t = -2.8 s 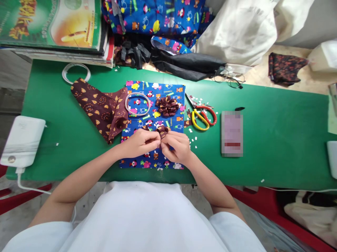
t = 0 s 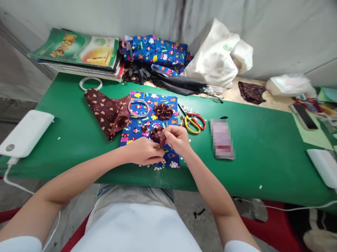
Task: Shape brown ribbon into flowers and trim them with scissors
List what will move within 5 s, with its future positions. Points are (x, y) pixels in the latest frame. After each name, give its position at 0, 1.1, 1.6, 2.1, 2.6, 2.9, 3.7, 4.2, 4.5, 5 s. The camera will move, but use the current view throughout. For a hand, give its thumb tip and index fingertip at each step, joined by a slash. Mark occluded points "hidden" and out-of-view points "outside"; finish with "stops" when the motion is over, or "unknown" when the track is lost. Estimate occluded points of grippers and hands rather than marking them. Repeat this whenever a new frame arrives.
left hand: (163, 160)/(157, 157) (155, 139)/(158, 137) (155, 133)/(154, 134) (155, 132)/(152, 135) (153, 131)/(151, 135) (154, 130)/(152, 132) (153, 132)/(151, 138) (153, 134)/(151, 138) (149, 129)/(146, 131) (137, 120)/(140, 119)
right hand: (163, 132)/(166, 140) (160, 131)/(158, 134) (158, 131)/(157, 134) (158, 132)/(157, 134) (157, 132)/(156, 134) (157, 133)/(155, 134) (155, 134)/(156, 136) (162, 130)/(159, 132) (188, 117)/(185, 116) (191, 123)/(192, 119)

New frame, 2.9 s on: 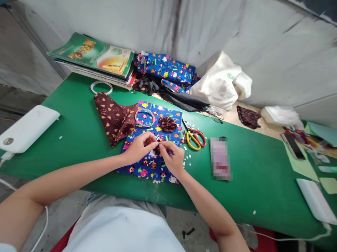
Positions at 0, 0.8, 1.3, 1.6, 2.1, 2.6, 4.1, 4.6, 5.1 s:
red and yellow scissors: (192, 136) (192, 136) (192, 136) (189, 134) (189, 134) (187, 130) (172, 138) stops
thin white tape roll: (145, 118) (145, 118) (145, 118) (145, 118) (144, 119) (151, 123) stops
left hand: (158, 142)/(155, 143) (158, 144)/(154, 149) (157, 145)/(154, 149) (153, 139)/(150, 141) (142, 129)/(145, 127) (152, 132)/(151, 127) (149, 134)/(153, 131) (150, 135)/(153, 128) (149, 135)/(153, 132)
right hand: (161, 144)/(158, 146) (159, 146)/(159, 148) (166, 143)/(163, 144) (191, 133)/(188, 131) (192, 138)/(193, 134) (184, 132)/(187, 130) (166, 140)/(174, 136) stops

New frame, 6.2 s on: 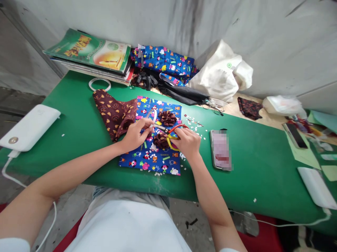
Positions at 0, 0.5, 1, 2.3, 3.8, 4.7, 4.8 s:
red and yellow scissors: (171, 133) (171, 133) (193, 124) (193, 125) (195, 128) stops
thin white tape roll: (152, 117) (151, 116) (144, 114) stops
left hand: (150, 129)/(153, 125) (150, 128)/(152, 126) (142, 123)/(150, 119) (158, 140)/(157, 141) (160, 138)/(155, 136) stops
right hand: (167, 134)/(173, 133) (169, 133)/(173, 134) (193, 127)/(195, 123) (183, 133)/(187, 136) (160, 138)/(160, 138) (159, 140)/(158, 141) (159, 140)/(158, 141)

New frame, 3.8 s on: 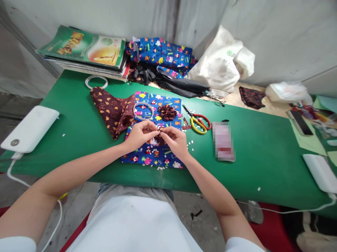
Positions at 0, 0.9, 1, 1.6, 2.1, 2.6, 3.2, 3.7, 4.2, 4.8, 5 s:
left hand: (161, 133)/(156, 131) (160, 132)/(156, 131) (160, 132)/(156, 131) (158, 132)/(156, 137) (158, 134)/(156, 138) (158, 138)/(156, 141) (158, 138)/(155, 141) (157, 135)/(156, 140) (156, 140)/(156, 143) (155, 142)/(154, 146) (156, 142)/(154, 146)
right hand: (161, 132)/(161, 132) (160, 134)/(159, 136) (160, 135)/(159, 136) (160, 135)/(160, 137) (161, 134)/(162, 137) (161, 139)/(161, 143) (161, 138)/(159, 141) (162, 137)/(160, 140) (161, 139)/(160, 144) stops

